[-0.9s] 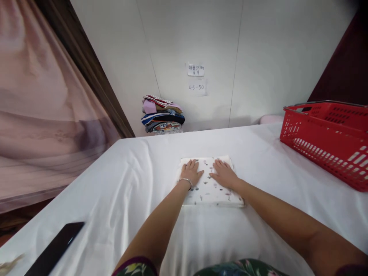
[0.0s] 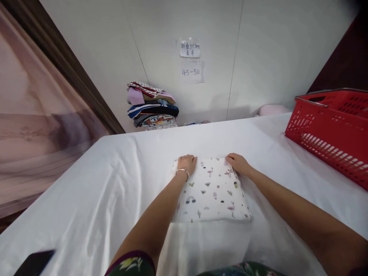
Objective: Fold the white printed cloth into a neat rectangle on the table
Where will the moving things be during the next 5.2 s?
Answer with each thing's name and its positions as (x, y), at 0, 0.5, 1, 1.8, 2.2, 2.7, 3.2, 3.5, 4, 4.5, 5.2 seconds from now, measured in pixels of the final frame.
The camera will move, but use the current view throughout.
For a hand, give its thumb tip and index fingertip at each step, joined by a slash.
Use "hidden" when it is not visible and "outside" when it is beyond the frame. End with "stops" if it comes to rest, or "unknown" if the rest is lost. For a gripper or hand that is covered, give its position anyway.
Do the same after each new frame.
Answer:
white printed cloth: (210, 187) (210, 188) (209, 187) (206, 189) (206, 186) (207, 192) (206, 193) (205, 192) (203, 191) (203, 191) (206, 192)
left hand: (196, 157)/(195, 162) (196, 158)/(196, 158) (203, 165)/(201, 160) (189, 169)/(184, 159) (189, 174)/(182, 163) (170, 208)/(168, 198) (168, 218)/(169, 201) (166, 218)/(166, 202) (169, 214)/(162, 201) (163, 217)/(163, 204) (179, 224)/(183, 205)
right hand: (228, 158)/(226, 163) (226, 159)/(223, 161) (214, 169)/(214, 161) (212, 174)/(213, 160) (212, 174)/(213, 161) (227, 220)/(218, 199) (238, 220)/(226, 209) (244, 215)/(229, 206) (243, 215)/(228, 208) (244, 220)/(229, 209) (248, 202)/(241, 190)

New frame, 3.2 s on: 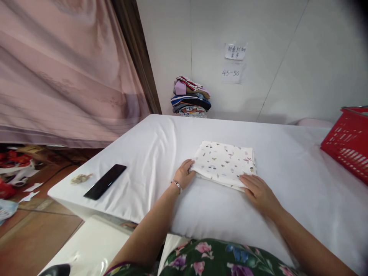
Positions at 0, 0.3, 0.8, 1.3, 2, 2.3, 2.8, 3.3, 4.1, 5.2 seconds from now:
left hand: (193, 171)/(195, 162) (191, 171)/(192, 162) (194, 169)/(190, 161) (189, 170)/(190, 163) (199, 177)/(205, 167) (204, 177)/(207, 168) (203, 177)/(207, 168) stops
right hand: (246, 187)/(238, 177) (252, 188)/(241, 178) (251, 188)/(239, 180) (251, 191)/(240, 180) (259, 177)/(255, 170) (252, 168)/(261, 163) (248, 164)/(258, 160) (245, 161)/(257, 157) (246, 161)/(252, 162) (248, 160)/(253, 163)

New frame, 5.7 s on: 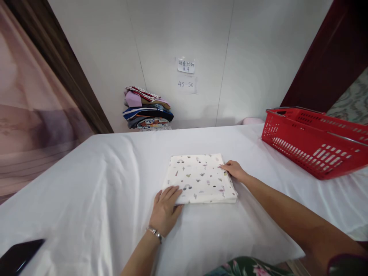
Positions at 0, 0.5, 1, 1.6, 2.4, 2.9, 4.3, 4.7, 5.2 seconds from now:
white printed cloth: (198, 177) (198, 177) (198, 177) (202, 177) (206, 174) (224, 190) (194, 180) stops
right hand: (222, 166)/(225, 169) (220, 174)/(224, 174) (223, 174)/(225, 170) (227, 175)/(231, 168) (230, 167)/(229, 157) (257, 157)/(247, 163) (210, 156)/(207, 151) (209, 156)/(208, 157) (208, 154)/(207, 152)

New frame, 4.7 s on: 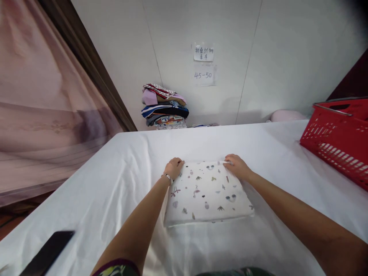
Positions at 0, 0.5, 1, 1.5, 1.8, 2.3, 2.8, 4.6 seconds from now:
white printed cloth: (206, 190) (206, 190) (207, 190) (207, 188) (206, 190) (206, 190) (205, 192) (196, 187)
left hand: (183, 162)/(183, 164) (187, 162)/(184, 166) (191, 167)/(189, 160) (201, 179)/(197, 167) (201, 191)/(198, 176) (192, 216)/(192, 197) (182, 226)/(187, 207) unknown
right hand: (225, 163)/(225, 164) (224, 161)/(223, 158) (224, 162)/(224, 157) (213, 181)/(209, 168) (219, 198)/(211, 181) (235, 224)/(223, 208) (237, 222)/(226, 209) (227, 209)/(221, 198)

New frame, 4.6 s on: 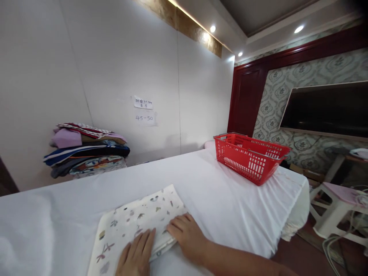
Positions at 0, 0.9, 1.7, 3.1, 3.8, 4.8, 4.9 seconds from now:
white printed cloth: (138, 230) (144, 233) (144, 236) (151, 225) stops
right hand: (175, 237)/(167, 228) (192, 228)/(179, 219) (190, 221)/(183, 222) (189, 218)/(185, 223) (189, 220)/(184, 211) (188, 216)/(185, 224) (189, 213)/(186, 225)

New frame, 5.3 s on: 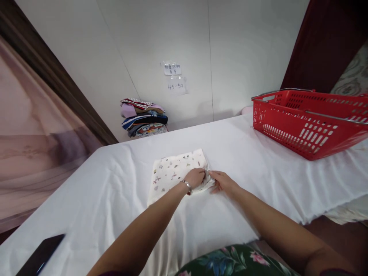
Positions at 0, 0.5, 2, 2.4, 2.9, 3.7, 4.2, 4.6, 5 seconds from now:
white printed cloth: (179, 173) (180, 174) (184, 190) stops
left hand: (204, 174)/(207, 179) (168, 200)/(179, 184) (159, 173)/(152, 172) (159, 173)/(152, 172) (158, 174)/(152, 173) stops
right hand: (208, 172)/(207, 176) (208, 177)/(211, 164) (207, 162)/(208, 163) (203, 167)/(209, 169) (206, 165)/(210, 169) (207, 174)/(212, 175) (208, 175)/(211, 176) (212, 173)/(214, 176) (204, 168)/(210, 171)

